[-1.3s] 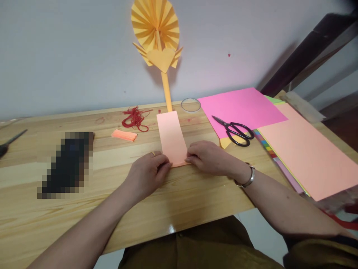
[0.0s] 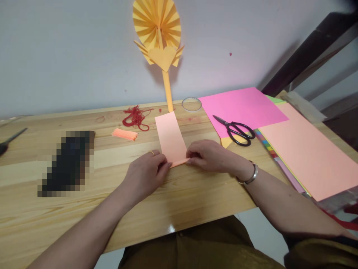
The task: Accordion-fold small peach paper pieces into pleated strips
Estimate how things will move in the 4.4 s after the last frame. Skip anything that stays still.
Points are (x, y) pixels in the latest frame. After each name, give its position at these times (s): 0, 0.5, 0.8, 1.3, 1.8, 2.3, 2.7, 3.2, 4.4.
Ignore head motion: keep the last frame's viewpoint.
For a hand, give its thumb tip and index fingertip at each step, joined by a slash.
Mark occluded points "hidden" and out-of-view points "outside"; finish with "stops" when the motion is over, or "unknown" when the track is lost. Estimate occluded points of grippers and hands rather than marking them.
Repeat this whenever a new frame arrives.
left hand: (168, 162)/(163, 170) (169, 163)/(163, 170) (169, 163)/(168, 162) (169, 167)/(180, 163) (170, 166)/(178, 162) (176, 165)/(179, 162) (176, 164)/(177, 164) stops
right hand: (189, 160)/(190, 161) (189, 159)/(189, 160) (188, 159)/(189, 159) (189, 158)/(189, 160) (189, 161)/(190, 160) (185, 160)/(186, 161) (185, 159)/(184, 160) (184, 160)/(184, 162) (182, 162)/(182, 165)

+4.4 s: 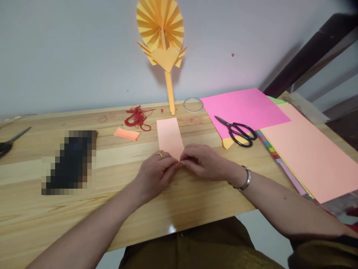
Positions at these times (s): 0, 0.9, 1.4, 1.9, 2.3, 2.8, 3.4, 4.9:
peach paper strip: (170, 140) (173, 139) (173, 138) (184, 144) (182, 145) stops
left hand: (177, 164)/(179, 167) (174, 163)/(175, 167) (171, 160)/(171, 164) (173, 170)/(176, 175) (172, 172)/(171, 179) (174, 171)/(176, 175) (174, 171)/(173, 176) (175, 173)/(172, 179)
right hand: (184, 162)/(183, 165) (193, 151)/(196, 156) (195, 156)/(196, 160) (199, 165)/(198, 172) (198, 163)/(198, 167) (197, 163)/(197, 165) (200, 162)/(200, 167) (201, 164)/(203, 170)

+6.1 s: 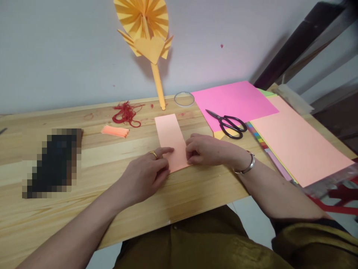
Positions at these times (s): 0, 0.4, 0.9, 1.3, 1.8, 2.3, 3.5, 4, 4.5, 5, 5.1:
left hand: (167, 169)/(162, 178) (167, 169)/(162, 179) (167, 170)/(162, 178) (167, 170)/(162, 178) (166, 170)/(161, 177) (166, 170)/(180, 166) (157, 174)/(182, 168) (167, 173)/(169, 175) (160, 173)/(167, 179) (165, 177)/(180, 178) (165, 177)/(181, 177)
right hand: (192, 160)/(194, 164) (192, 160)/(194, 164) (193, 160)/(193, 164) (192, 160)/(194, 165) (193, 160)/(195, 164) (193, 160)/(194, 164) (185, 163)/(193, 160) (190, 163)/(196, 159) (194, 162)/(201, 157) (193, 162)/(199, 157) (189, 159)/(194, 158)

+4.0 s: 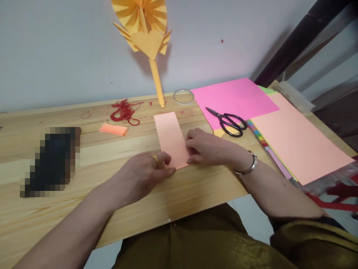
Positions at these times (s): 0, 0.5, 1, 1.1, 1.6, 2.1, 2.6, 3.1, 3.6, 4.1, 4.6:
left hand: (166, 171)/(169, 173) (159, 172)/(166, 177) (164, 176)/(180, 176) (164, 175)/(180, 175) (163, 175)/(179, 173) (164, 175)/(180, 175) (163, 175)/(180, 175) (158, 175)/(169, 181) (166, 173)/(185, 169) (166, 176)/(174, 176) (165, 170)/(167, 172)
right hand: (189, 162)/(196, 157) (193, 160)/(201, 155) (192, 160)/(199, 155) (188, 157)/(193, 156) (180, 163)/(183, 166) (185, 163)/(188, 165) (184, 169)/(188, 150) (190, 166)/(195, 148) (188, 166)/(196, 148) (194, 158)/(197, 144) (180, 145)/(205, 148)

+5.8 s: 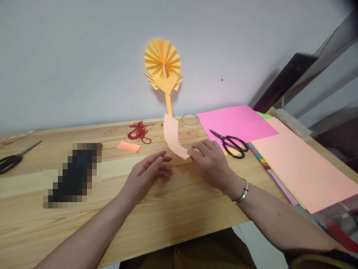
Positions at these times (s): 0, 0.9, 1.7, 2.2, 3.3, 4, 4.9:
peach paper strip: (172, 140) (176, 150) (176, 152) stops
left hand: (161, 159)/(166, 153) (171, 174)/(172, 174) (170, 177)/(172, 179) (172, 178)/(173, 180) (170, 178)/(171, 182) (170, 178)/(170, 185) (170, 179)/(167, 186)
right hand: (194, 155)/(190, 156) (188, 170)/(185, 165) (192, 168)/(193, 173) (194, 170)/(193, 174) (189, 170)/(193, 172) stops

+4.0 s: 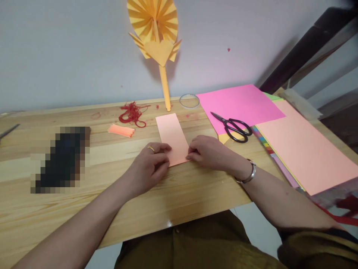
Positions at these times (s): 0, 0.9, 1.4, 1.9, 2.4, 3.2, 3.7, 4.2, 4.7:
left hand: (167, 163)/(167, 170) (167, 164)/(163, 172) (168, 164)/(181, 164) (169, 164)/(180, 165) (168, 164)/(180, 164) (169, 164)/(181, 165) (168, 165)/(181, 165) (172, 166)/(182, 165) (169, 171)/(182, 167)
right hand: (188, 156)/(191, 158) (188, 156)/(192, 157) (188, 156)/(191, 157) (193, 154)/(193, 159) (196, 154)/(193, 159) (197, 154)/(196, 161) (199, 155)/(196, 160) (194, 159)/(184, 167) (191, 162)/(186, 170)

